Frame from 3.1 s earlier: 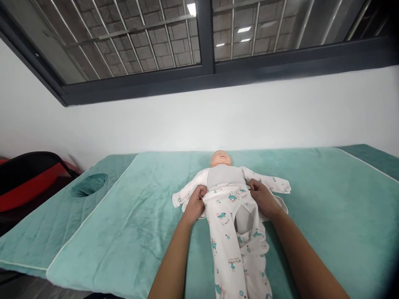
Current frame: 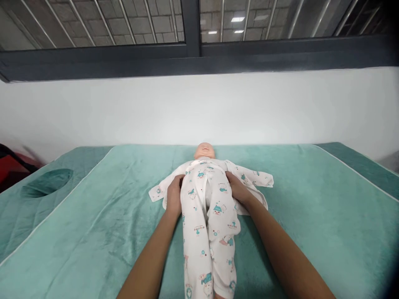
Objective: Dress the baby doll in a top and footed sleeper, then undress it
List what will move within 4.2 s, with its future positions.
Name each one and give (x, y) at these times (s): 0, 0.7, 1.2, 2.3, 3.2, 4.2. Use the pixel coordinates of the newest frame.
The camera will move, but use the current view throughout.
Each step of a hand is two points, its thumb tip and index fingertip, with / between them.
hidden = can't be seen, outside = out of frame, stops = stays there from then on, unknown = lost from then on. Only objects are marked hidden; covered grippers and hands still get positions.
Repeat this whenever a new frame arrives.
white printed baby pants: (209, 223) (211, 223) (211, 222) (214, 232) (212, 240) (213, 243)
left hand: (186, 183)/(188, 177) (192, 179)/(194, 170) (194, 181)/(195, 174) outside/(204, 285) outside outside
right hand: (220, 186)/(221, 182) (223, 174)/(216, 169) (213, 164)/(218, 166) outside outside outside

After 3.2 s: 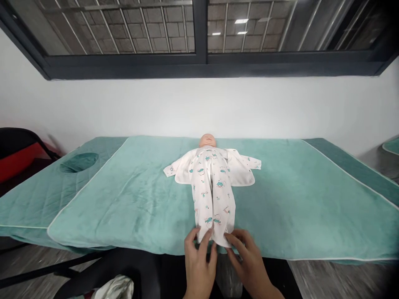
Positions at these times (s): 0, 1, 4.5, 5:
white printed baby pants: (213, 195) (213, 198) (213, 196) (223, 191)
left hand: (211, 245)/(211, 231) (205, 258)/(211, 254) (203, 184)/(206, 182) (202, 188)/(205, 192)
right hand: (231, 247)/(225, 236) (236, 255)/(229, 255) unknown

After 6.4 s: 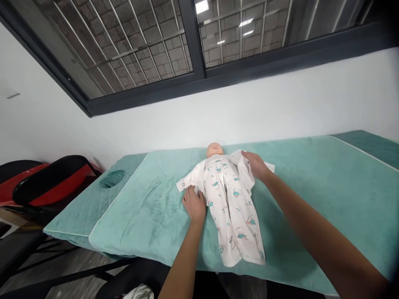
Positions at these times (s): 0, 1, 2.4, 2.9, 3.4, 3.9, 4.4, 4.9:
white printed baby top: (223, 172) (222, 176) (224, 178) (222, 180) stops
left hand: (198, 193)/(195, 187) (197, 185)/(193, 180) (214, 153)/(216, 154) (211, 151)/(213, 152) (214, 151)/(215, 152) (215, 152)/(216, 153) stops
right hand: (241, 154)/(239, 161) (236, 167)/(234, 164) (232, 158)/(230, 160) (216, 157)/(220, 161) (218, 149)/(218, 153) (218, 154)/(217, 153) (219, 155)/(218, 154) (217, 156)/(212, 155)

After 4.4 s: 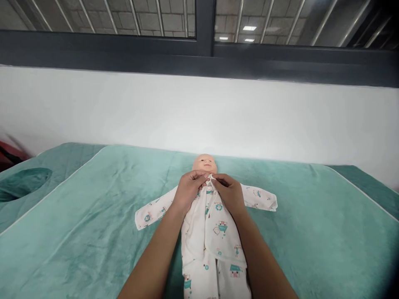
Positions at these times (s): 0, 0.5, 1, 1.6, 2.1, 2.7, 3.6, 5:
left hand: (209, 175)/(209, 177) (208, 174)/(209, 181) (208, 177)/(209, 176) (205, 176)/(207, 171) (201, 175)/(208, 173) (210, 190)/(203, 201) (208, 188)/(208, 191) (218, 195)/(212, 194)
right hand: (214, 181)/(212, 178) (212, 184)/(205, 181) (212, 184)/(209, 187) (211, 183)/(210, 179) (215, 179)/(216, 185) (212, 198)/(214, 197) (216, 191)/(222, 200) (213, 200)/(216, 193)

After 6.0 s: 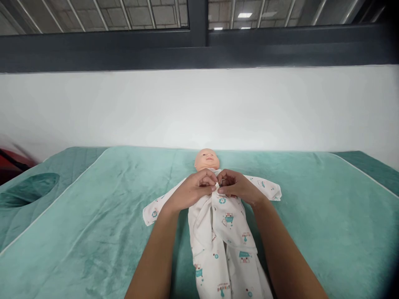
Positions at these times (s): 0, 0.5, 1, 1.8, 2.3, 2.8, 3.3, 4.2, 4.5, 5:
left hand: (217, 188)/(217, 184) (217, 186)/(218, 180) (218, 198)/(214, 195) (210, 209)/(214, 204) (220, 201)/(219, 200) (226, 198)/(223, 197) (226, 198)/(220, 198) (221, 202)/(221, 199) (219, 199)/(221, 196) (218, 202)/(221, 198)
right hand: (218, 192)/(220, 185) (218, 190)/(221, 184) (217, 191)/(223, 190) (221, 210)/(230, 218) (225, 204)/(224, 206) (226, 198)/(228, 202) (226, 195)/(228, 204) (221, 207)/(228, 197) (222, 205)/(226, 195) (221, 208)/(224, 193)

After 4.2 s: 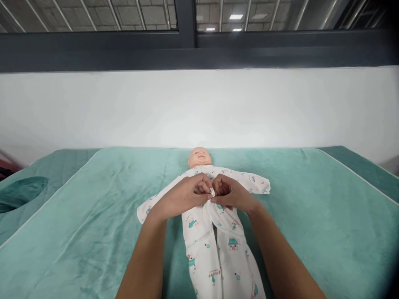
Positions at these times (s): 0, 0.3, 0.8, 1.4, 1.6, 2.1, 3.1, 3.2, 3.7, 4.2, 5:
left hand: (211, 196)/(211, 193) (209, 193)/(212, 190) (208, 196)/(212, 191) (207, 195)/(210, 194) (204, 194)/(207, 197) (207, 194)/(210, 198) (208, 197)/(213, 197) (210, 198)/(215, 197) (214, 194)/(218, 194) (213, 198)/(219, 198) (201, 244)/(198, 233)
right hand: (211, 200)/(218, 191) (212, 198)/(217, 189) (211, 201)/(214, 187) (215, 199)/(214, 188) (213, 198)/(214, 190) (214, 199)/(216, 192) (215, 193)/(212, 187) (215, 192)/(213, 187) (218, 198)/(214, 188) (217, 197)/(212, 186) (224, 238)/(226, 225)

